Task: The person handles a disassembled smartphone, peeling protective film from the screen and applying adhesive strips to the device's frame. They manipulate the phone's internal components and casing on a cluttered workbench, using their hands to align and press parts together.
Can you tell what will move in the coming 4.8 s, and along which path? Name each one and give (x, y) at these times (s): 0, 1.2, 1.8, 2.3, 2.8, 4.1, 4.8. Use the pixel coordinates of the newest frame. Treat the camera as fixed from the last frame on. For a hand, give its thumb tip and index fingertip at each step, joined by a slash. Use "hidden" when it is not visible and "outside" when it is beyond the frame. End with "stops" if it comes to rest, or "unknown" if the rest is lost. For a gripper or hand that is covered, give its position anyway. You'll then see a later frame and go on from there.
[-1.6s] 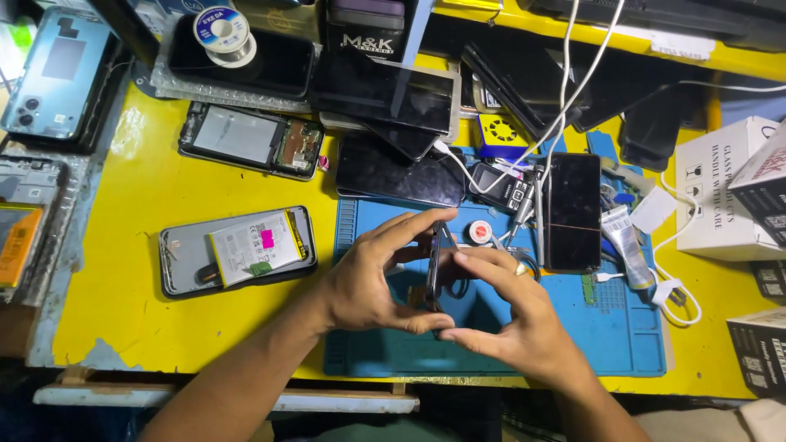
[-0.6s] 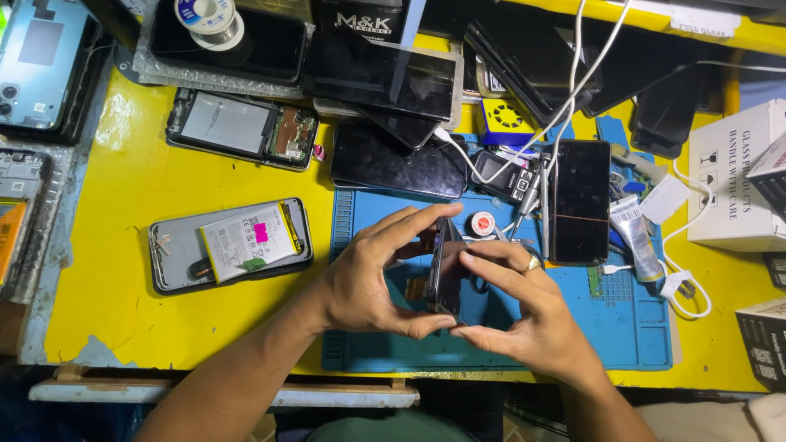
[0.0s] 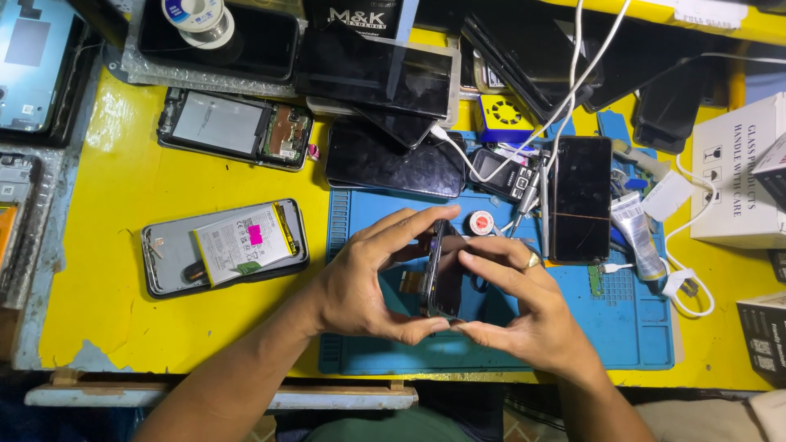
black and silver phone frame: (431, 270) (430, 271) (411, 266) (422, 316) (397, 330) stops
phone screen with orange flex cable: (448, 273) (505, 283) (586, 274) (534, 314) (459, 364) (459, 387) (462, 385)
left hand: (444, 325)/(454, 208) (440, 333)/(450, 212) (395, 290)/(411, 184) (401, 362)/(401, 267) (410, 352)/(410, 303) (398, 322)/(392, 345) (389, 362)/(376, 349)
right hand: (458, 327)/(465, 259) (488, 329)/(519, 263) (628, 288)/(549, 247) (578, 320)/(496, 282) (480, 356)/(427, 373) (489, 375)/(433, 398) (499, 371)/(434, 385)

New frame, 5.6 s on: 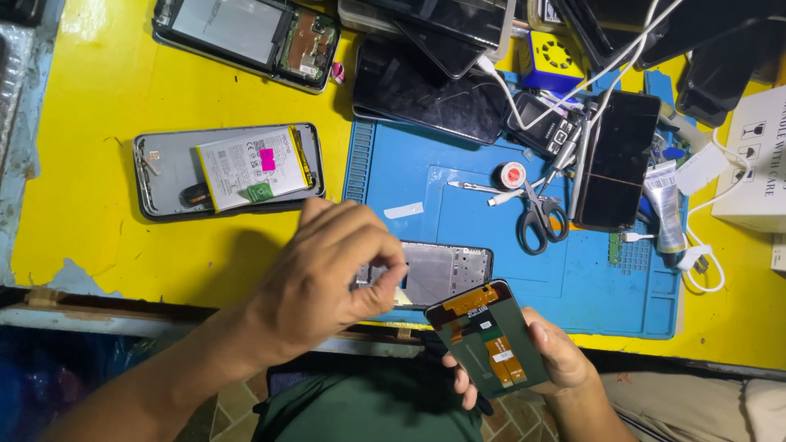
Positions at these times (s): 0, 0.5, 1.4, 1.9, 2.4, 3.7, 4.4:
phone screen with orange flex cable: (488, 339) (503, 330) (478, 350) (476, 342) (511, 322) (538, 283) (543, 285)
left hand: (406, 268)/(388, 273) (245, 223)/(239, 228) (415, 319)/(410, 323) (412, 272)/(404, 297) (357, 298)/(347, 311) (468, 350)/(473, 346) (445, 320)/(451, 331)
right hand: (533, 327)/(455, 338) (554, 312)/(463, 315) (525, 336)/(449, 348) (520, 320)/(444, 325) (554, 300)/(481, 304) (564, 289)/(518, 272) (566, 296)/(531, 275)

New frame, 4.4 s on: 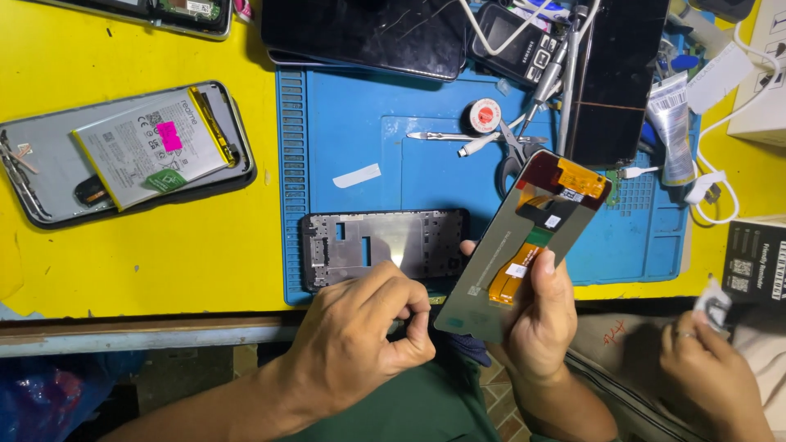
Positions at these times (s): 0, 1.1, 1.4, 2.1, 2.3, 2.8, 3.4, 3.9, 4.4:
phone screen with orange flex cable: (523, 246) (535, 90) outside (312, 28) (324, 42) outside outside hidden hidden
left hand: (407, 304)/(411, 318) (359, 160)/(378, 145) (312, 116)/(322, 102) (278, 105)/(296, 132) (311, 127)/(310, 158) (308, 129)/(330, 121) (287, 123)/(309, 115) (291, 138)/(308, 124) (289, 123)/(311, 124)
right hand: (549, 257)/(510, 235) (556, 191)/(524, 180) (691, 138)/(652, 110) (403, 125)/(372, 117) (413, 142)/(378, 125) outside outside outside unknown

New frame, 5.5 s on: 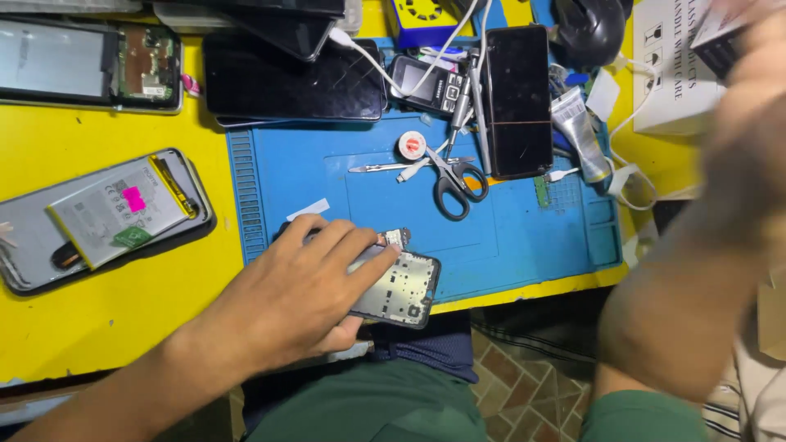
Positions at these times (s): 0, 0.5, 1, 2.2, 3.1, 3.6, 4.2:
black and silver phone frame: (387, 285) (335, 199) (307, 191) (321, 196) (316, 330) (304, 339) (256, 261)
copper-shielded circuit board: (393, 239) (397, 268) stops
left hand: (357, 323)/(395, 249) (315, 223)/(360, 171) (256, 182)/(327, 180) (274, 188)/(333, 197) (321, 370)/(333, 266) (305, 370)/(316, 277) (220, 318)/(278, 225)

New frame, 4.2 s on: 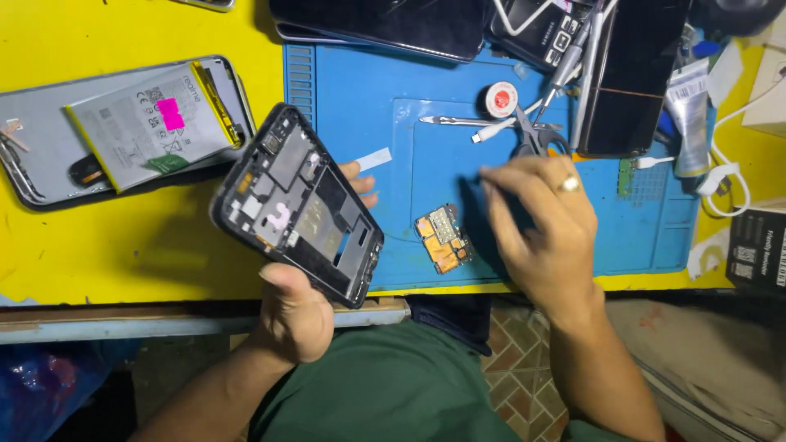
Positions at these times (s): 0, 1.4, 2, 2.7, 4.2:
black and silver phone frame: (301, 206) (320, 315) (317, 310) (325, 318) (195, 353)
copper-shielded circuit board: (443, 238) (443, 238) (443, 238) (443, 238) (129, 127)
silver craft knife: (459, 120) (416, 266) (412, 270) (408, 269) (100, 52)
left hand: (274, 278)/(331, 167) (368, 353)/(305, 284) (369, 355)/(307, 290) (384, 363)/(308, 299) (203, 421)/(141, 241)
right hand: (489, 183)/(483, 175) (437, 282)/(427, 256) (434, 285)/(423, 259) (425, 284)/(420, 259) (122, 115)/(160, 101)

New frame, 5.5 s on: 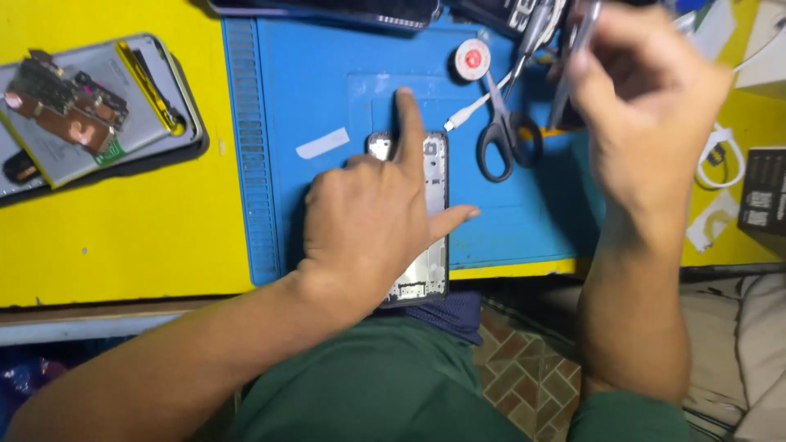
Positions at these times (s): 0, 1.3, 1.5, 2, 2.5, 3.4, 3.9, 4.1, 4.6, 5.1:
black and silver phone frame: (418, 221) (419, 203) stops
long silver pry tool: (577, 55) (500, 273) (501, 273) (501, 277) (502, 282) (506, 283) (508, 279) (506, 269) (506, 262) (505, 261)
left hand: (477, 211)/(402, 92) (383, 276)/(393, 231) (385, 279)/(395, 232) (389, 287)/(393, 230) (390, 286)/(396, 230) (387, 294)/(400, 231) (384, 298)/(397, 231) (385, 299)/(397, 232) (379, 294)/(396, 220) (380, 293)/(402, 219)
right hand: (573, 48)/(577, 42) (415, 293)/(413, 279) (413, 291)/(412, 280) (411, 292)/(412, 282) (410, 286)/(412, 284) (410, 285)/(411, 279) (412, 279)/(413, 274) (410, 272)/(412, 266) (409, 267)/(410, 258) (406, 267)/(408, 258)

